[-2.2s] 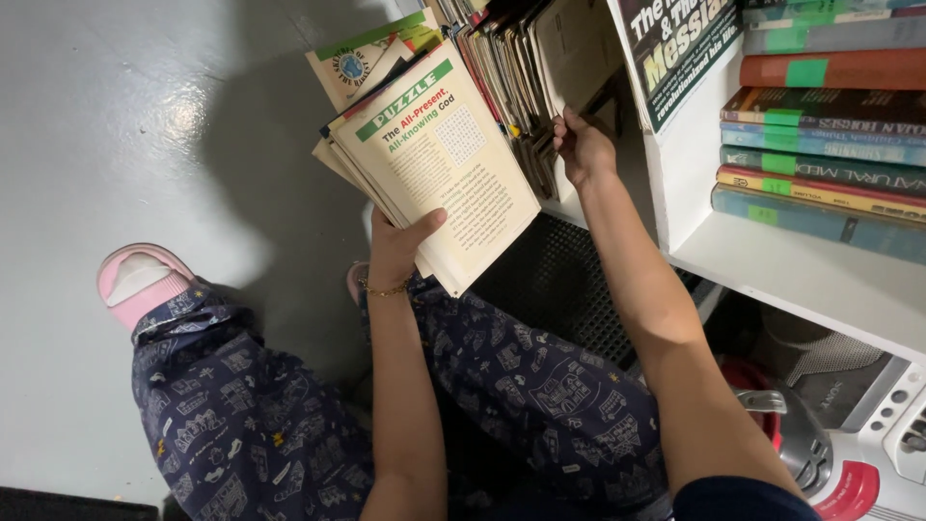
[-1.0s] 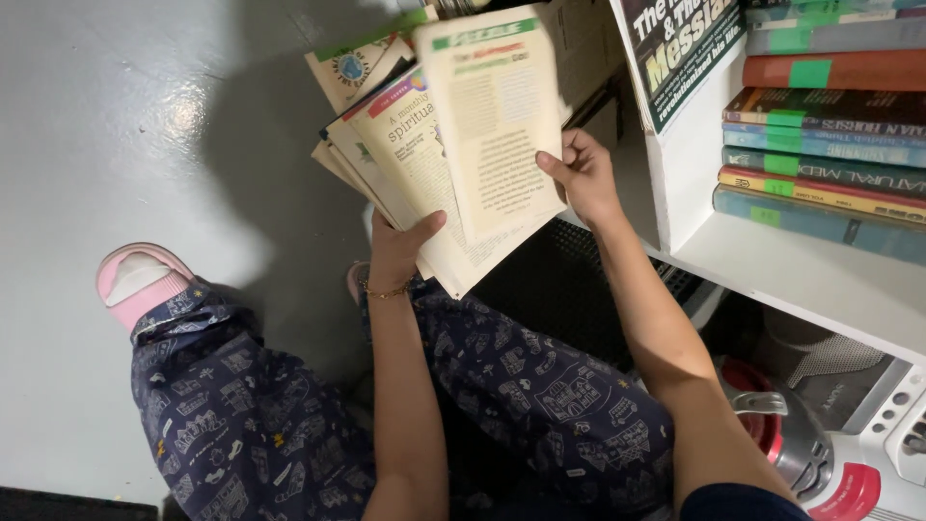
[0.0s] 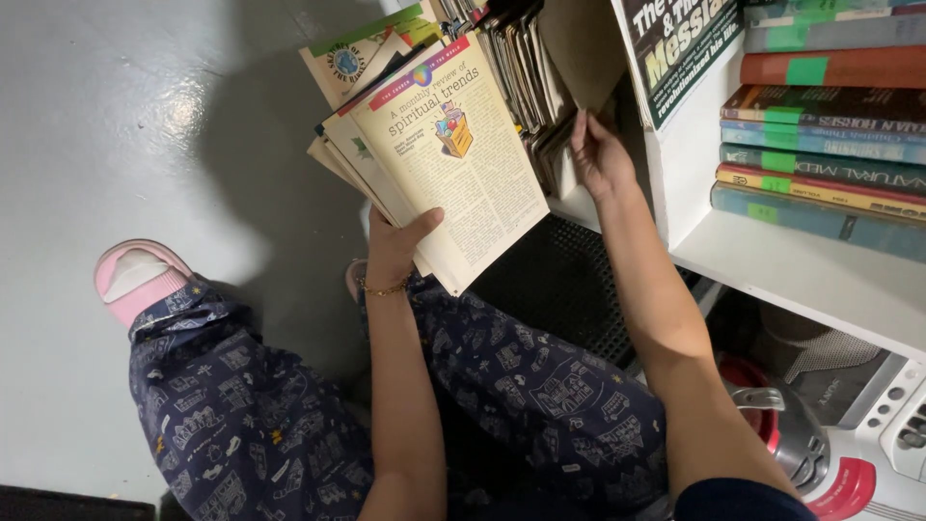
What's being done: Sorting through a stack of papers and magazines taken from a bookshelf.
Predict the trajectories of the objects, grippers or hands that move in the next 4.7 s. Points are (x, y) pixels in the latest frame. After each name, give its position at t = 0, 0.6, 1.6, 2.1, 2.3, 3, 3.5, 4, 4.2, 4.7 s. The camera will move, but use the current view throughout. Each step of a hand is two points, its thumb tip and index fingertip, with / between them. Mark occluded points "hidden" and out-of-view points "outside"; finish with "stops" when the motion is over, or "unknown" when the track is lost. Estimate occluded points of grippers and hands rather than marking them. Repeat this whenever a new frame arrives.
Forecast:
spiritual trends page with pink banner: (451, 161) (451, 160) (452, 161) (457, 154) (459, 149) (456, 140) (566, 86) (602, 63) (587, 56) (585, 52)
right hand: (594, 117)/(587, 114) (588, 106)/(582, 111) (568, 110)/(565, 112) (517, 177)/(522, 165) (522, 168)/(528, 149) (535, 168)/(537, 166) (591, 150)/(590, 149) (601, 135)/(599, 132) (586, 115)/(581, 114) (575, 103)/(580, 106)

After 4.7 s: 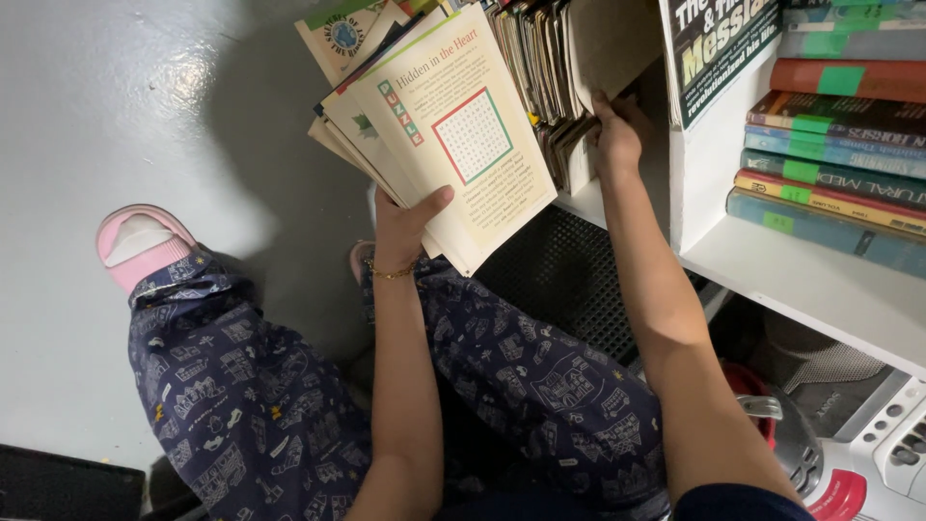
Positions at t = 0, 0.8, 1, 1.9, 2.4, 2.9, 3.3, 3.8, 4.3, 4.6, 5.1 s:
Hidden in the Heart word-search page: (460, 137) (464, 136) (458, 132) (618, 65) (610, 35) (611, 31) (610, 28) (611, 29) (614, 32) (614, 32) hidden
Teen Culture page: hidden hidden hidden (457, 135) (459, 137) (459, 139) (457, 138) (459, 137) (460, 136) (473, 128) (552, 70)
page with green leaf illustration: hidden hidden hidden hidden hidden hidden hidden hidden hidden (383, 129) (434, 133)
right hand: (597, 94)/(601, 98) (593, 109)/(586, 126) (538, 160)/(539, 148) (611, 136)/(605, 138) (612, 98)/(611, 96) (596, 94)/(593, 90) (587, 94)/(583, 96) (586, 91)/(594, 94) (527, 164)/(533, 145) (536, 149)/(540, 139) (586, 137)/(588, 132)

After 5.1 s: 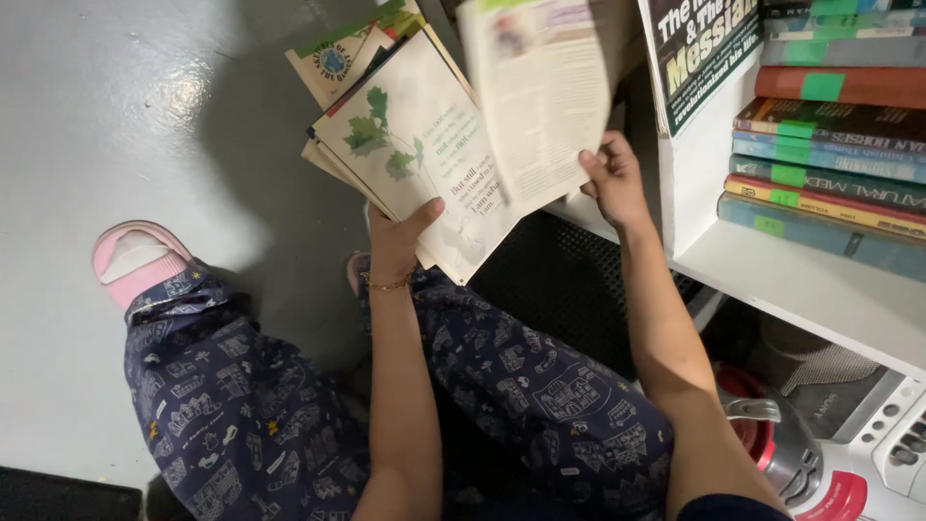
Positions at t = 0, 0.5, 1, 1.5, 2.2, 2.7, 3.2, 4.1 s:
Teen Culture page: (538, 90) (618, 58) (604, 52) stops
page with green leaf illustration: (424, 153) (430, 153) (431, 155) (431, 155) (432, 156) (431, 157) (441, 146) (506, 131)
right hand: (575, 153)/(577, 148) (618, 126)/(608, 123) (596, 110)/(592, 99) (583, 104)/(581, 104) (575, 102)/(579, 105) (559, 125)/(566, 134) (526, 168)/(534, 158) (565, 186)/(570, 175)

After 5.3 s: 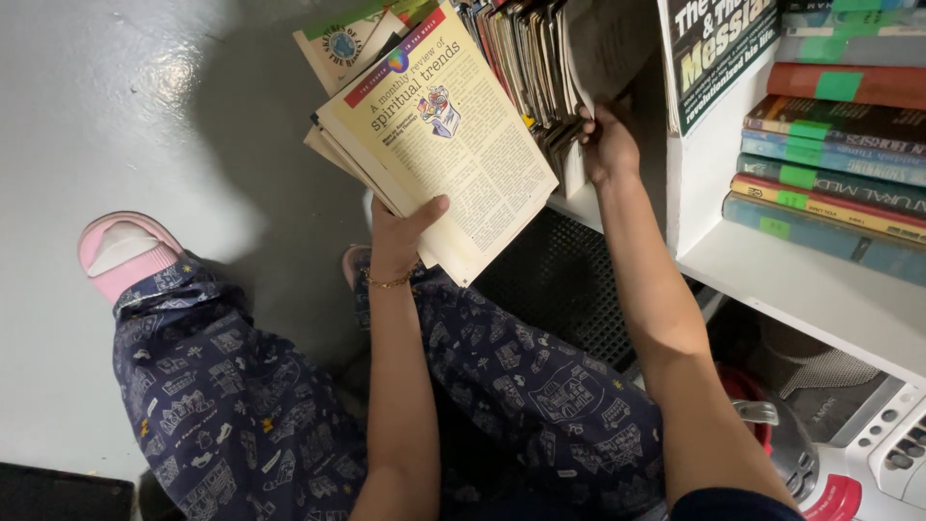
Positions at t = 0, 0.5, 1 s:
right hand: (598, 104)/(597, 98) (589, 97)/(594, 97) (567, 112)/(570, 114)

